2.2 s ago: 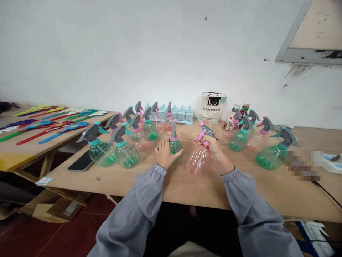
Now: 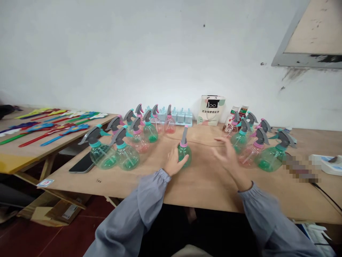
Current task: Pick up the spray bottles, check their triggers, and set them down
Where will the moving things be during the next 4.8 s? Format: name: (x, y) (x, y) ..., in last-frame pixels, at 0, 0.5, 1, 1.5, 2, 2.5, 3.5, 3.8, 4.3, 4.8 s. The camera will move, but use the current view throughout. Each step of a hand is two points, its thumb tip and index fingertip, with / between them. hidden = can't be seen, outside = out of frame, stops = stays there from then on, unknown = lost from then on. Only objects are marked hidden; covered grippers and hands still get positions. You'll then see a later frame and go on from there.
green spray bottle with pink collar: (184, 151) (199, 157) (201, 155) (205, 155) (199, 156) (197, 152) (200, 148) (209, 144) (209, 145) (212, 137)
pink spray bottle: (170, 124) (170, 124) (170, 132) (171, 142) (169, 144) stops
left hand: (187, 154)/(181, 142) (177, 131)/(175, 127) unknown
right hand: (213, 147)/(217, 139) (196, 145)/(196, 133) (198, 144)/(194, 135) (201, 141)/(197, 134) (200, 141)/(196, 139) (198, 138)/(195, 136) (201, 134)/(201, 135) (207, 130)/(207, 132) (204, 147)/(216, 139) unknown

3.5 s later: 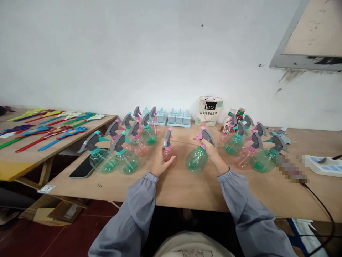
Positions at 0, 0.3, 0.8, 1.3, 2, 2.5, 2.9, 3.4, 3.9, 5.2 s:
green spray bottle with pink collar: (198, 156) (206, 149) (207, 149) (209, 142) (213, 130) stops
pink spray bottle: (168, 153) (168, 154) (168, 153) (168, 152) (179, 150) (185, 157) (188, 157) (191, 156) (190, 157) (197, 152)
green spray bottle with teal collar: (126, 158) (126, 158) (126, 158) (126, 158) (126, 158) (122, 156) (143, 155) (169, 146) stops
left hand: (173, 156)/(167, 146) (173, 156)/(167, 146) (173, 156)/(167, 146) (173, 156)/(167, 145) (177, 159)/(176, 146) (132, 152)/(114, 150) (151, 155)/(137, 151) (177, 150)/(166, 140) stops
right hand: (199, 139)/(199, 140) (204, 134)/(205, 136) (201, 150)/(213, 142) unknown

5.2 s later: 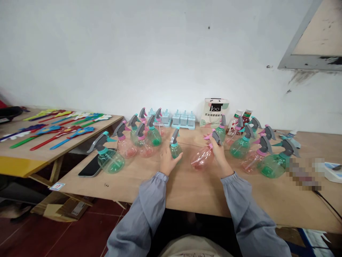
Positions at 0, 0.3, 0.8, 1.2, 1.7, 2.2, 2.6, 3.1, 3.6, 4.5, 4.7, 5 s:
pink spray bottle: (203, 155) (223, 149) (226, 146) (224, 145) stops
green spray bottle with teal collar: (175, 148) (175, 148) (175, 148) (175, 148) (177, 149) (197, 162) (201, 163) (197, 161) (197, 163) (200, 162) (199, 161) (204, 164)
pink spray bottle: (144, 143) (144, 143) (144, 143) (144, 143) (144, 143) (144, 143) (143, 141) (175, 151) stops
left hand: (181, 153)/(170, 141) (181, 153)/(170, 141) (181, 153)/(172, 142) (181, 153)/(172, 142) (183, 155)/(175, 143) (195, 167)/(194, 153) (150, 140)/(140, 135) (180, 155)/(172, 146) stops
right hand: (209, 134)/(207, 138) (224, 133)/(224, 136) (218, 148)/(232, 141) (221, 149)/(231, 141) (221, 151)/(236, 142) (194, 151)/(202, 137) (198, 150)/(199, 143) (199, 145)/(197, 142) (202, 146)/(200, 143) (208, 146)/(208, 142) (206, 146)/(207, 141) (210, 146)/(209, 144)

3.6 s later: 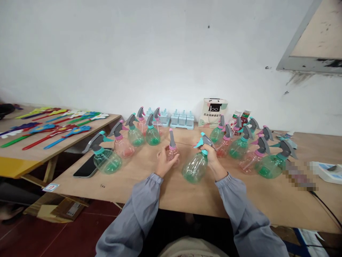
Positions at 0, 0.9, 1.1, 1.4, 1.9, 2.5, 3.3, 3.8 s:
green spray bottle with teal collar: (196, 163) (199, 162) (198, 162) (202, 165) (234, 161) (230, 159) stops
pink spray bottle: (173, 151) (172, 151) (172, 151) (172, 151) (172, 152) (173, 151) (187, 158) (188, 157)
left hand: (178, 155)/(171, 147) (178, 155)/(171, 146) (178, 155)/(171, 146) (178, 155)/(171, 146) (178, 155)/(170, 146) (178, 155)/(170, 146) (191, 169)/(186, 154) (158, 131)/(144, 121)
right hand: (201, 146)/(199, 144) (208, 146)/(207, 142) (205, 146)/(206, 142) (209, 147)/(208, 145) (237, 142)/(240, 149) (231, 142)/(236, 141) (181, 153)/(185, 140) (188, 139)/(185, 135)

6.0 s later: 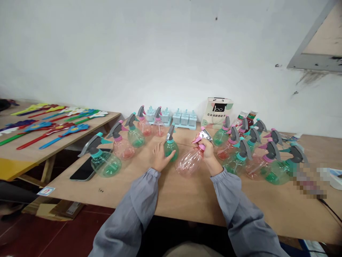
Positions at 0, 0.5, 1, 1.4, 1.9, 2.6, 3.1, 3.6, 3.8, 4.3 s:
pink spray bottle: (192, 158) (202, 149) (204, 143) (209, 134) stops
green spray bottle with teal collar: (170, 147) (171, 146) (171, 146) (170, 147) (172, 147) (192, 158) (193, 159) (190, 162) stops
pink spray bottle: (159, 126) (159, 126) (159, 126) (159, 126) (159, 126) (158, 121) (164, 133) (166, 150) stops
left hand: (174, 150)/(166, 141) (174, 150)/(166, 141) (174, 150)/(167, 141) (173, 150)/(166, 141) (174, 151)/(167, 141) (163, 124)/(153, 117) (167, 131)/(162, 129) (173, 153)/(167, 147) stops
right hand: (197, 139)/(195, 139) (199, 136)/(201, 137) (195, 148)/(208, 140) (201, 135)/(214, 133) (198, 138)/(210, 131) (190, 148)/(190, 139) (190, 145)/(187, 138) (194, 142)/(191, 141) (193, 143)/(187, 139) (193, 143)/(187, 138)

